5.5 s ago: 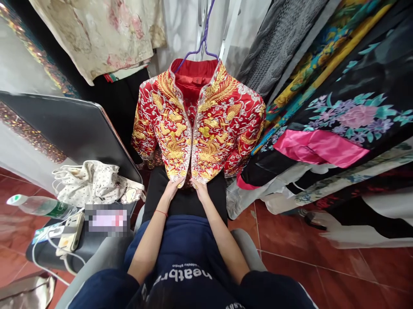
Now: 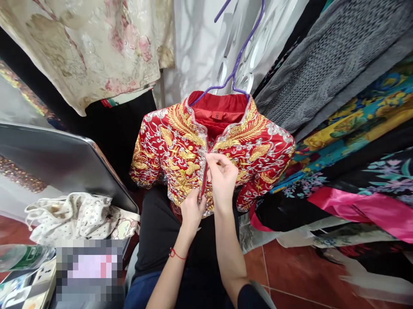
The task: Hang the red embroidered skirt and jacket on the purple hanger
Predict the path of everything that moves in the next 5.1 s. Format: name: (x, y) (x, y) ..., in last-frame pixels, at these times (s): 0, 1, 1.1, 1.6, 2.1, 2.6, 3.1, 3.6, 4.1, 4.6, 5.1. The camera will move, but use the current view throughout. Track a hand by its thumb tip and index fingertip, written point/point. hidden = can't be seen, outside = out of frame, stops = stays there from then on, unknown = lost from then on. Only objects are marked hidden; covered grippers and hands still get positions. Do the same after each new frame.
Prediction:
left hand: (203, 197)/(201, 201) (174, 123)/(164, 106) (173, 121)/(165, 104) (165, 104)/(163, 103) (161, 131)/(157, 133) (163, 126)/(158, 131) (165, 128)/(161, 133) (165, 128)/(161, 132) (164, 128)/(161, 131) (166, 131)/(160, 127) (201, 183)/(195, 189)
right hand: (207, 156)/(207, 160) (223, 136)/(221, 147) (255, 131)/(251, 135) (267, 117)/(267, 125) (264, 125)/(268, 137) (245, 134)/(256, 129) (212, 155)/(215, 148) (214, 139)/(214, 147) (216, 137)/(216, 147) (217, 154)/(216, 162) (202, 185)/(204, 193)

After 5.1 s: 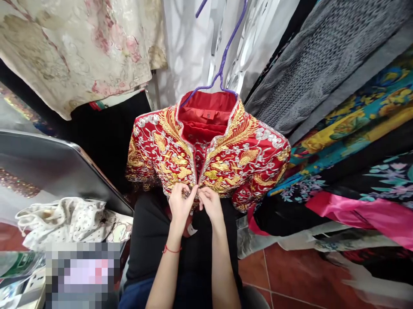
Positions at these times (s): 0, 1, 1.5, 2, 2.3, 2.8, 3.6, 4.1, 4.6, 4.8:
red and gold embroidered jacket: (208, 153) (204, 155) (207, 158) (202, 165) (206, 164) (209, 152) (240, 177) (341, 208) (284, 273) (274, 278)
red embroidered skirt: hidden hidden (187, 208) (187, 208) (187, 208) (187, 208) (188, 174) (197, 179) (201, 265) (201, 265)
left hand: (195, 186)/(188, 193) (191, 202)/(184, 203) (178, 208)/(176, 210) (171, 201)/(179, 214) (176, 192)/(179, 189) (189, 148)/(182, 146) (158, 124)/(144, 128) (153, 126)/(142, 123) outside/(254, 265) outside/(246, 252)

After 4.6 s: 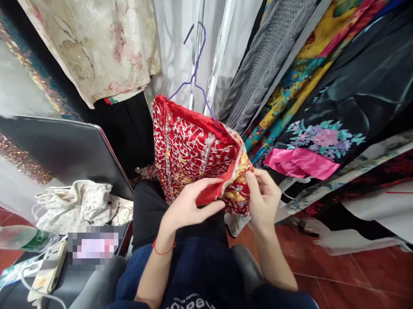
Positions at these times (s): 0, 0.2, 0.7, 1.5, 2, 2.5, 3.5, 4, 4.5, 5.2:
red and gold embroidered jacket: (236, 179) (231, 182) (219, 180) (231, 223) (226, 232) (232, 218) (251, 246) (235, 240) (230, 194) (67, 115)
left hand: (222, 204)/(222, 182) (229, 203)/(215, 169) (232, 214)/(215, 186) (219, 252)/(210, 244) (222, 268)/(195, 248) (179, 199)/(185, 195) (202, 152)/(214, 162) (250, 174)/(253, 162) (211, 176)/(211, 167) (27, 86)/(33, 84)
right hand: (249, 172)/(243, 174) (240, 182)/(237, 182) (221, 194)/(220, 188) (228, 183)/(227, 159) (232, 175)/(227, 172) unknown

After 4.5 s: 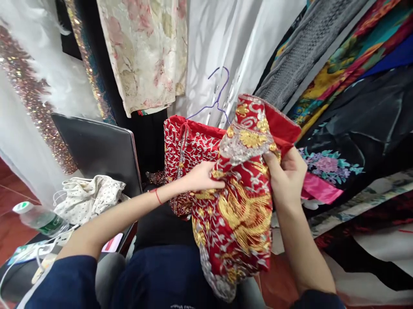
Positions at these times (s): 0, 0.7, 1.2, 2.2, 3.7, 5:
red and gold embroidered jacket: (239, 197) (118, 120) (110, 140) (106, 139) stops
red embroidered skirt: (187, 156) (187, 156) (187, 156) (209, 147) (208, 149) (207, 143)
left hand: (221, 183)/(222, 175) (93, 96)/(96, 94) (66, 158)/(82, 153) (183, 125)/(179, 131) (172, 140)/(181, 133) (182, 126)/(180, 136)
right hand: (262, 152)/(262, 146) (134, 119)/(120, 107) (117, 174)/(108, 172) (185, 144)/(182, 152) (203, 151)/(196, 164) (185, 139)/(184, 148)

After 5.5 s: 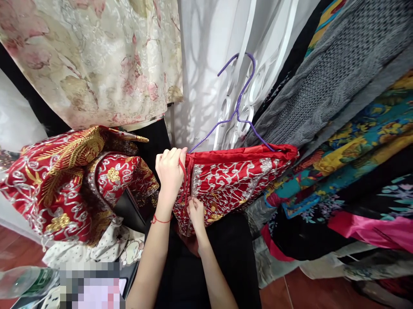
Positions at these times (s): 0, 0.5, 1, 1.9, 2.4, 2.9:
red embroidered skirt: (223, 182) (219, 185) (222, 188) (261, 257) (251, 272) (257, 294)
left hand: (185, 150)/(184, 163) (193, 158)/(183, 163) (168, 157)/(175, 149) (244, 232)/(226, 199) (250, 281)/(234, 223) unknown
right hand: (189, 194)/(190, 205) (244, 168)/(246, 165) (279, 165)/(279, 161) (335, 248)/(333, 248) (321, 274)/(328, 281) (322, 275)/(322, 278)

